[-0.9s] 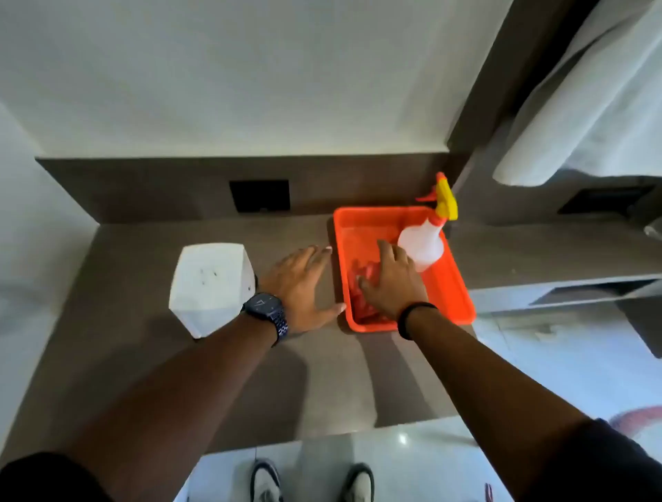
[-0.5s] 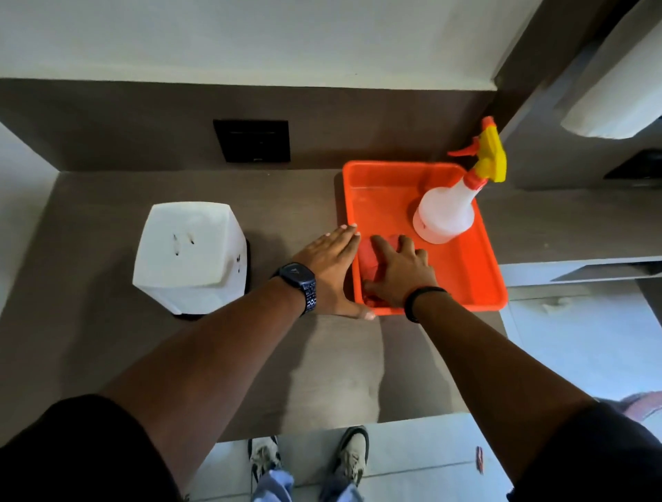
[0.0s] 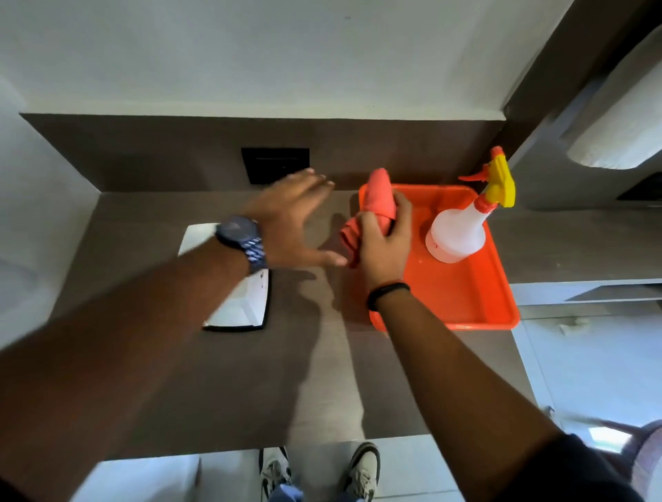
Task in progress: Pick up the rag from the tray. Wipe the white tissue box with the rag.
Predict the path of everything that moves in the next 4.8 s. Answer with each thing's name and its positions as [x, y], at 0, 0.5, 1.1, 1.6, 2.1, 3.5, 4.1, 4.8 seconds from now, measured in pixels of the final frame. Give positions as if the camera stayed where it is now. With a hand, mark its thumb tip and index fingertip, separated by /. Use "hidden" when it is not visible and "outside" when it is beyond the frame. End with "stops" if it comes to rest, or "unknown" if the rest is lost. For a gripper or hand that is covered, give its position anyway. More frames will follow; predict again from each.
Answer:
red rag: [372, 210] [260, 274] [261, 282] [262, 260] [262, 260] [259, 306] [189, 248] [196, 255]
white tissue box: [234, 290] [217, 281] [210, 283] [213, 284] [226, 285] [219, 283] [174, 301] [181, 299]
left hand: [348, 262]/[326, 186] [220, 331]/[223, 217] [227, 315]/[225, 221] [226, 315]/[225, 218] [223, 320]/[226, 222] [226, 316]/[226, 215] [203, 316]/[182, 196] [215, 315]/[185, 198]
right hand: [366, 213]/[383, 194] [263, 246]/[279, 240] [267, 262]/[269, 257] [262, 245]/[263, 242] [256, 255]/[268, 233] [264, 269]/[254, 268] [178, 263]/[188, 227] [200, 269]/[200, 246]

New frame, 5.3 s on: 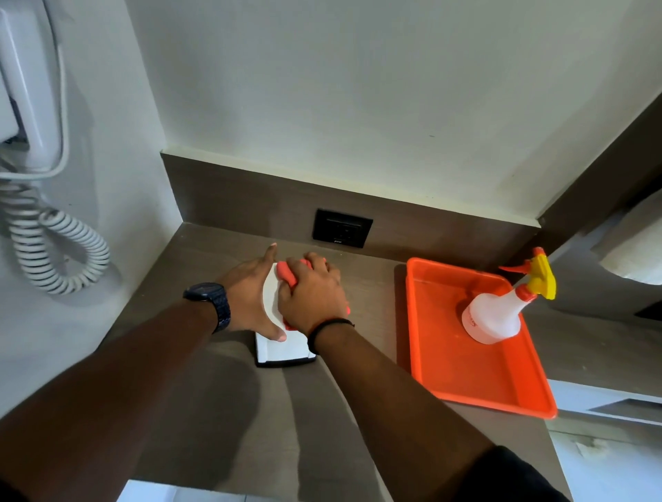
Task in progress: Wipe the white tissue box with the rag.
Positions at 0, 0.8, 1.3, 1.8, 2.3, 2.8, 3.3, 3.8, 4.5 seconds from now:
red rag: [291, 277] [367, 305] [350, 327] [316, 304] [310, 322] [311, 316] [316, 299] [319, 291] [311, 311]
white tissue box: [279, 319] [294, 308] [298, 310] [285, 309] [288, 307] [290, 306] [288, 308] stops
left hand: [287, 339]/[273, 240] [300, 333]/[294, 276] [285, 354]/[318, 254] [288, 347]/[304, 271] [293, 339]/[301, 268] [293, 338]/[303, 267] [286, 343]/[305, 267] [289, 340]/[302, 270] [295, 342]/[301, 264]
right hand: [284, 279]/[286, 269] [374, 281]/[377, 277] [360, 311]/[355, 311] [322, 290]/[338, 274] [315, 310]/[325, 293] [318, 303]/[324, 291] [324, 284]/[320, 280] [327, 270]/[319, 270] [324, 280]/[312, 285]

